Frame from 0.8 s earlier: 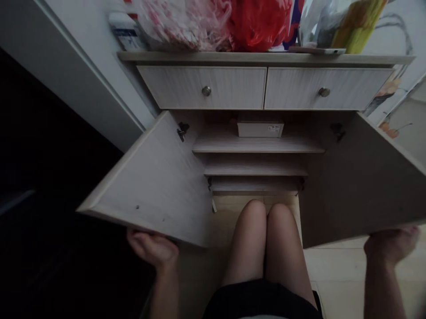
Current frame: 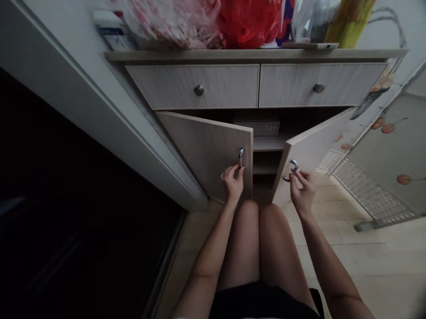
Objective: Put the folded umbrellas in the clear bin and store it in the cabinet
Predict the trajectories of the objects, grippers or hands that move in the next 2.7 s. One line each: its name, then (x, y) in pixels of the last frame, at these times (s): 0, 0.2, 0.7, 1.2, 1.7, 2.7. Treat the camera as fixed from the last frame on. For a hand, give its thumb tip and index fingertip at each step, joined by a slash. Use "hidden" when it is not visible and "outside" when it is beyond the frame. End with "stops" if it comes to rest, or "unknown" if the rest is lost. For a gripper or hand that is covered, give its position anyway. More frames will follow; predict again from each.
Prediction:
light wood cabinet door: (311, 152) (303, 150) (301, 149) stops
left hand: (242, 167)/(241, 168) (246, 161)/(244, 162) (250, 150)/(249, 150) (251, 146)/(250, 146) (251, 147)/(251, 144) (235, 158)/(233, 145)
right hand: (292, 176)/(291, 172) (274, 159)/(273, 159) (264, 144)/(264, 144) (262, 140)/(263, 141) (260, 140)/(262, 140) (287, 167)/(281, 146)

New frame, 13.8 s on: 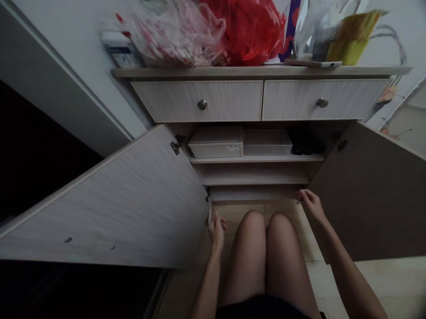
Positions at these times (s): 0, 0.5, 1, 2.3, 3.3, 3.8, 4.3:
light wood cabinet door: (123, 206) (127, 206) (162, 200) (216, 166) (216, 166) (216, 170) (216, 170)
light wood cabinet door: (373, 197) hidden hidden (302, 163) (303, 164) (305, 168) (305, 168)
left hand: (221, 206)/(228, 218) (66, 288)/(84, 279) (144, 254)/(145, 249) (254, 163)/(254, 165) (255, 162)/(255, 159) (238, 161)/(240, 177) (234, 158)/(236, 179)

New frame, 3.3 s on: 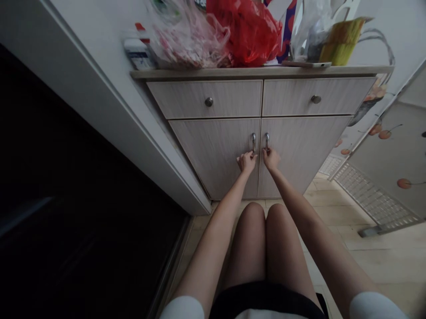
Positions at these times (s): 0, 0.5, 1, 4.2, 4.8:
light wood cabinet door: (220, 159) (141, 188) stops
light wood cabinet door: (300, 157) (360, 179) stops
left hand: (255, 156)/(255, 153) (240, 154)/(242, 168) (237, 149)/(238, 168) (180, 197)/(177, 188) (251, 139)/(253, 142)
right hand: (263, 150)/(264, 151) (276, 153)/(272, 166) (286, 149)/(278, 168) (388, 199)/(383, 192) (289, 139)/(289, 139)

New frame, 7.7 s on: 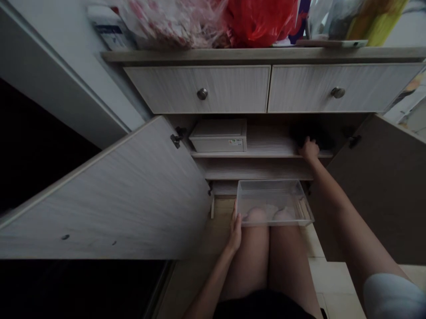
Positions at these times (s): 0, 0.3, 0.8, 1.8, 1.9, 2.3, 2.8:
black folded umbrella: (300, 135) (299, 140) (278, 188) (273, 193) stops
black folded umbrella: (322, 136) (322, 136) (322, 136) (322, 136) (322, 136) (317, 136) (306, 141)
right hand: (301, 148)/(306, 141) (307, 148)/(309, 142) (298, 187)/(294, 181) (298, 165)/(297, 159) (308, 151)/(310, 146) (314, 150)/(316, 144) (309, 150)/(314, 147)

